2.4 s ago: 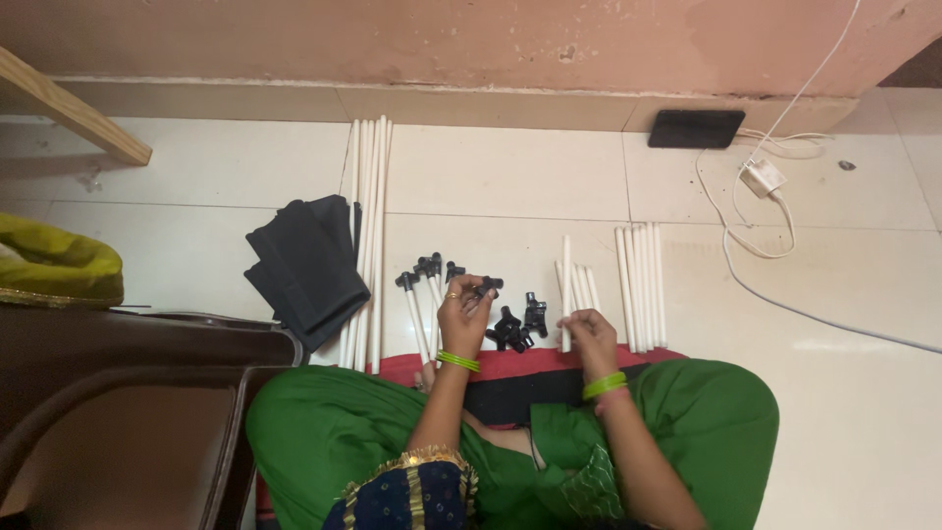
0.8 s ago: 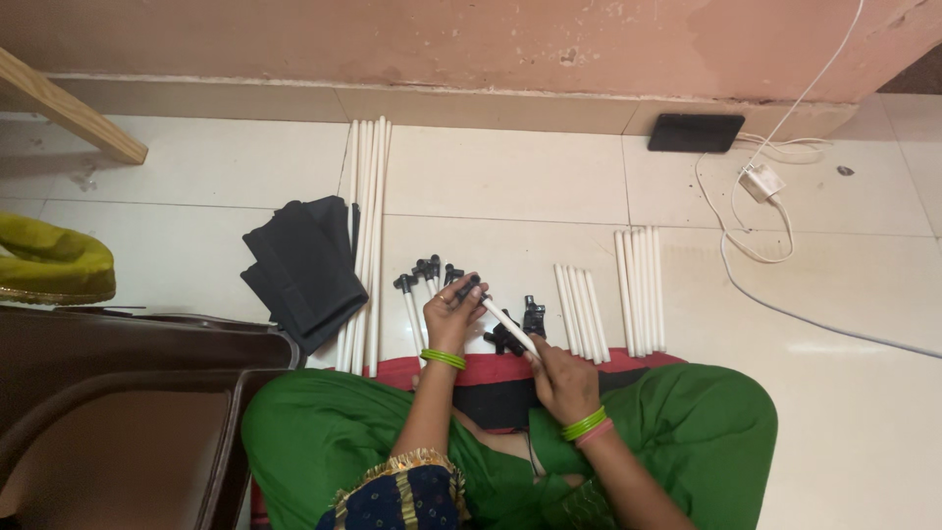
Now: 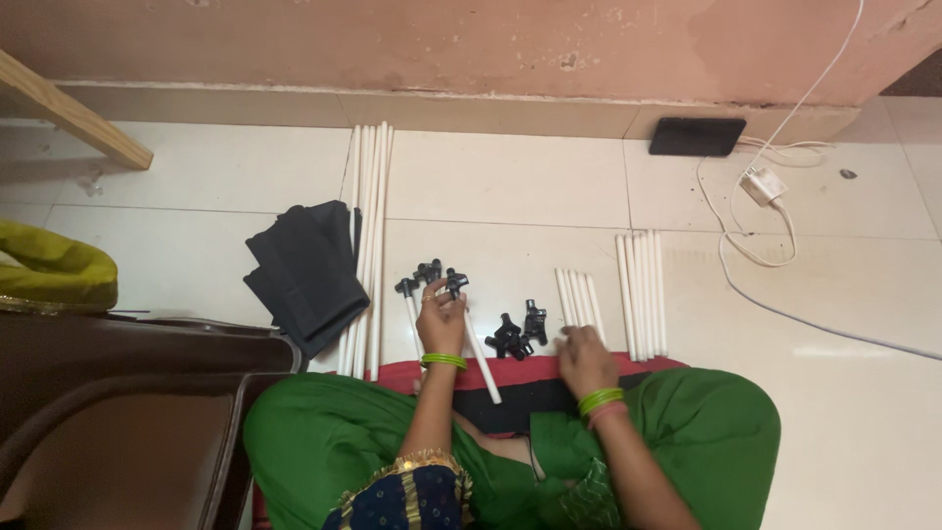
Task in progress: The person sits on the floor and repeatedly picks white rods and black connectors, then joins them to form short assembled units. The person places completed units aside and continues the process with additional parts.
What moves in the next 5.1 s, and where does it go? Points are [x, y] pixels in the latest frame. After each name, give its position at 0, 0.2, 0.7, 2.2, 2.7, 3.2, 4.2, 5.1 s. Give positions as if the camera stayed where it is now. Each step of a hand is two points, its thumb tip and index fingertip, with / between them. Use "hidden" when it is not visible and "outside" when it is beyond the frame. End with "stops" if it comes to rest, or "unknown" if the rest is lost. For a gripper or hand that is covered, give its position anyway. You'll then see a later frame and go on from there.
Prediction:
short white rod: hidden [562, 304] [562, 306] [529, 326] [529, 328] [531, 333] [528, 344] [502, 340]
black connector: hidden hidden hidden [481, 287] [488, 288] [493, 286] [512, 290] [493, 275]
left hand: [463, 296]/[447, 281] [463, 307]/[448, 285] [506, 331]/[508, 311] [476, 293]/[474, 281] [491, 295]/[488, 282] [496, 295]/[493, 279] [531, 316]/[511, 277] [498, 300]/[478, 274]
right hand: [558, 341]/[563, 333] [565, 338]/[572, 333] [561, 338]/[570, 331] [546, 348]/[541, 342] [547, 350]/[548, 334] [541, 355]/[544, 340] [536, 346]/[513, 350] [561, 332]/[562, 317]

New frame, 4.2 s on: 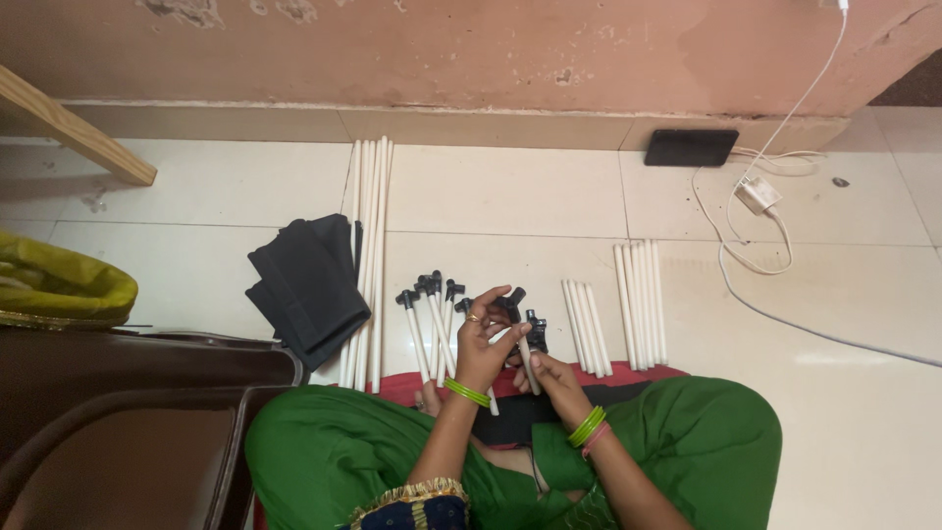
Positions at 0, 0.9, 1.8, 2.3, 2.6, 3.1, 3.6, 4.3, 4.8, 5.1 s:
short white rod: [525, 356] [500, 352] hidden hidden hidden hidden hidden hidden hidden hidden
black connector: [509, 302] [490, 288] hidden hidden hidden hidden hidden hidden hidden hidden
short white rod: hidden hidden [587, 318] [586, 318] [584, 319] [569, 318] [530, 339] [532, 338] [535, 346] [534, 358]
black connector: hidden hidden hidden hidden hidden [506, 314] [487, 305] [501, 305] [512, 312] [514, 320]
left hand: [528, 328]/[508, 290] [495, 312]/[475, 286] [505, 328]/[501, 315] [533, 347]/[525, 323] [532, 345]/[527, 326] [501, 315]/[502, 302] [476, 309]/[483, 301] [495, 309]/[497, 297] [505, 317]/[509, 302] [505, 322]/[515, 307]
right hand: [534, 358]/[512, 362] [559, 343]/[560, 328] [580, 344]/[601, 330] [577, 345]/[599, 336] [581, 339]/[598, 331] [576, 334]/[580, 324] [537, 351]/[539, 339] [537, 351]/[542, 339] [540, 358]/[541, 344] [543, 370]/[527, 371]

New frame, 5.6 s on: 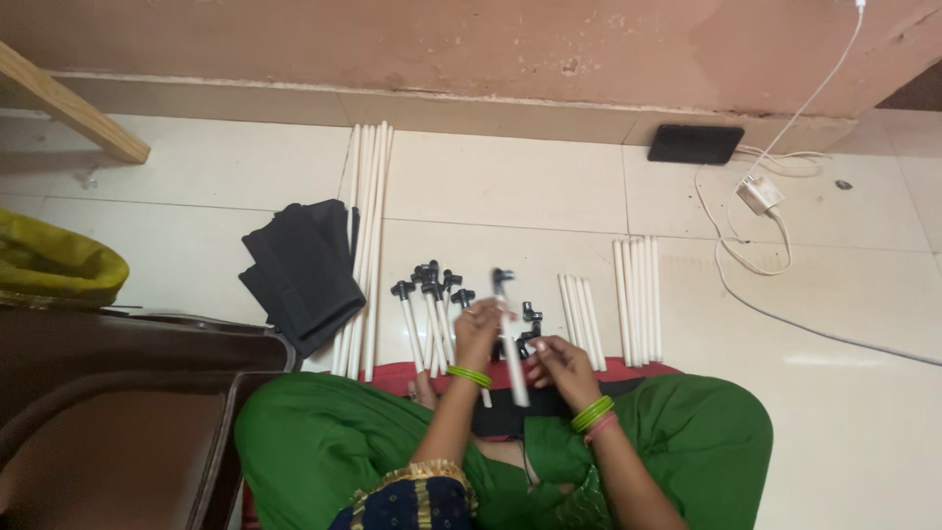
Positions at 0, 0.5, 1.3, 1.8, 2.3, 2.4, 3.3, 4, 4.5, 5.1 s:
short white rod: [512, 353] [422, 324] hidden hidden hidden hidden hidden hidden hidden hidden
black connector: [500, 280] [415, 276] hidden hidden hidden hidden hidden hidden hidden hidden
short white rod: hidden hidden [576, 297] [573, 297] [548, 320] [538, 329] [527, 330] [529, 341] [532, 360] [441, 321]
black connector: hidden hidden hidden [505, 309] [494, 303] [491, 302] [489, 300] [499, 305] [506, 295] [439, 274]
left hand: [501, 307]/[503, 298] [420, 307]/[409, 291] [519, 355]/[511, 332] [505, 321]/[500, 305] [500, 315]/[495, 295] [497, 312]/[493, 291] [496, 306]/[490, 291] [504, 312]/[504, 296] [518, 316]/[500, 289] [443, 301]/[432, 285]
right hand: [541, 346]/[529, 343] [580, 334]/[588, 325] [585, 324]/[585, 319] [577, 317]/[568, 316] [552, 335]/[553, 325] [543, 342]/[544, 335] [537, 341]/[541, 334] [535, 349]/[531, 350] [529, 346]/[515, 356] [581, 324]/[577, 324]

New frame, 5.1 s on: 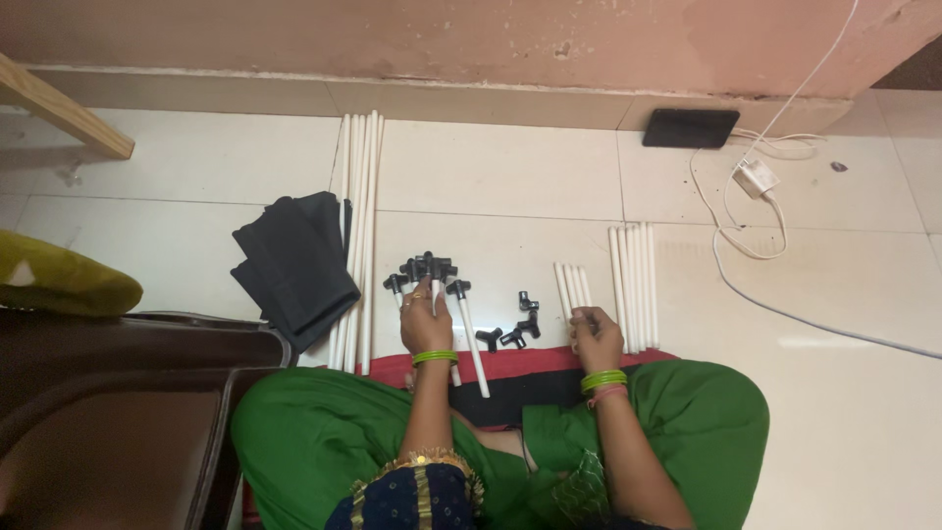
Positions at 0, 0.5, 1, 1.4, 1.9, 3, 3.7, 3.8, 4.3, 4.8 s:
short white rod: [564, 300] [564, 300] [558, 300] [554, 300] [569, 294] [523, 333] [531, 339] [526, 334] [515, 328] [533, 364]
black connector: [489, 339] [489, 339] [492, 325] [494, 314] [497, 300] [485, 298] [498, 307] [492, 299] [479, 299] [501, 308]
left hand: [438, 294]/[427, 278] [449, 301]/[436, 281] [500, 348]/[495, 335] [494, 342]/[490, 337] [499, 308]/[496, 293] [472, 290]/[485, 297] [486, 298]/[499, 302] [479, 292]/[494, 291] [483, 295]/[488, 284] [503, 308]/[515, 297]
right hand: [577, 314]/[574, 315] [573, 325]/[579, 314] [560, 333]/[572, 325] [558, 328]/[570, 325] [563, 330]/[564, 300] [528, 344]/[524, 335] [535, 347]/[532, 337] [531, 343]/[531, 332] [525, 346]/[524, 326] [536, 356]/[513, 357]

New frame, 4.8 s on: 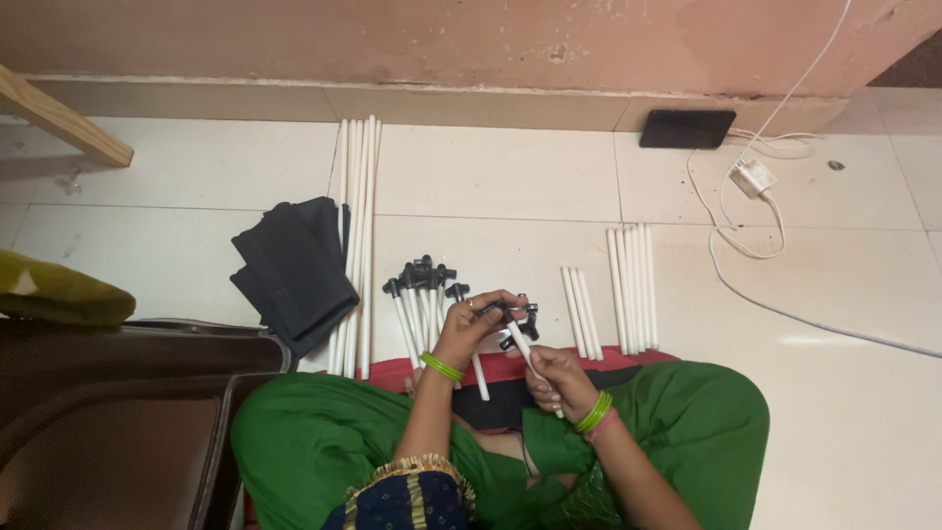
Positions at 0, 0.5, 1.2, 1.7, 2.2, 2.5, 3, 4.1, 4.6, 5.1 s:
short white rod: [533, 365] [539, 354] [430, 316] hidden hidden hidden hidden hidden hidden hidden
black connector: [500, 309] [515, 288] [425, 270] hidden hidden hidden hidden hidden hidden hidden
short white rod: [573, 311] [573, 311] [573, 311] [573, 311] [565, 302] [565, 301] [543, 302] [516, 320] [522, 329] [514, 351]
black connector: [508, 342] [508, 342] [508, 342] [508, 342] [516, 338] [515, 335] [482, 298] [491, 297] [499, 301] [489, 283]
left hand: [502, 309]/[514, 298] [529, 319]/[529, 307] [427, 291]/[414, 289] [432, 299]/[403, 287] [521, 330]/[514, 317] [525, 340]/[515, 326] [478, 298]/[474, 289] [495, 304]/[495, 282] [497, 306]/[502, 290] [501, 307]/[469, 271]
right hand: [536, 357]/[513, 358] [541, 338]/[526, 343] [585, 319]/[583, 316] [570, 327]/[578, 313] [569, 326]/[576, 316] [566, 320]/[575, 314] [552, 322]/[547, 310] [531, 333]/[529, 312] [532, 343]/[517, 339] [516, 341]/[505, 347]

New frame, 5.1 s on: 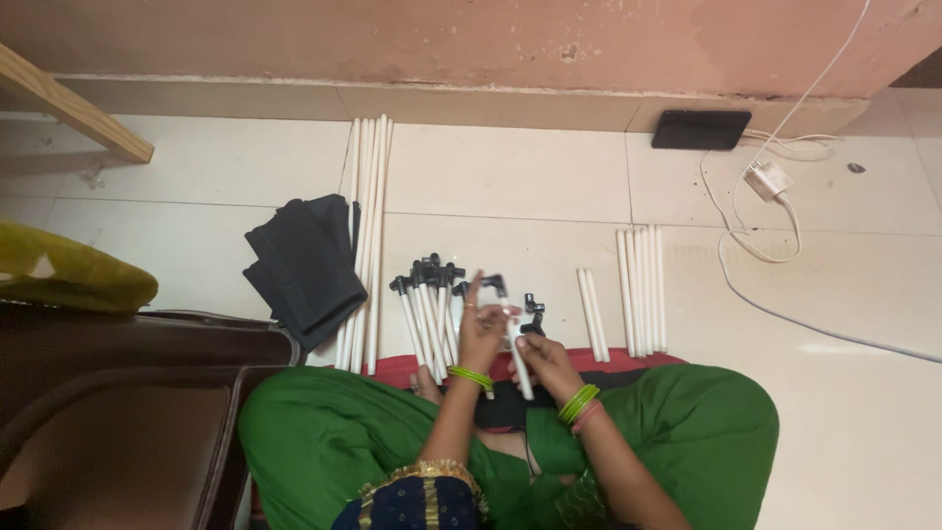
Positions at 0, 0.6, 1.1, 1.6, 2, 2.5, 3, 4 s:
short white rod: [518, 353] [426, 316] hidden hidden hidden hidden hidden hidden
black connector: [495, 284] [421, 270] hidden hidden hidden hidden hidden hidden
short white rod: [589, 314] [589, 314] [580, 302] [574, 302] [583, 301] [559, 308] [531, 324] [534, 327]
black connector: [533, 325] [533, 325] [533, 325] [535, 330] [525, 309] [502, 299] [495, 298] [505, 300]
left hand: [506, 309]/[475, 271] [430, 300]/[411, 276] [478, 297]/[474, 280] [528, 343]/[540, 325] [522, 321]/[520, 302] [501, 304]/[500, 289] [482, 298]/[485, 285] [493, 297]/[503, 286]
right hand: [522, 343]/[510, 348] [587, 325]/[595, 315] [582, 328]/[591, 319] [577, 327]/[586, 322] [585, 318]/[587, 304] [566, 317]/[553, 316] [545, 334]/[536, 334] [544, 334]/[546, 326]

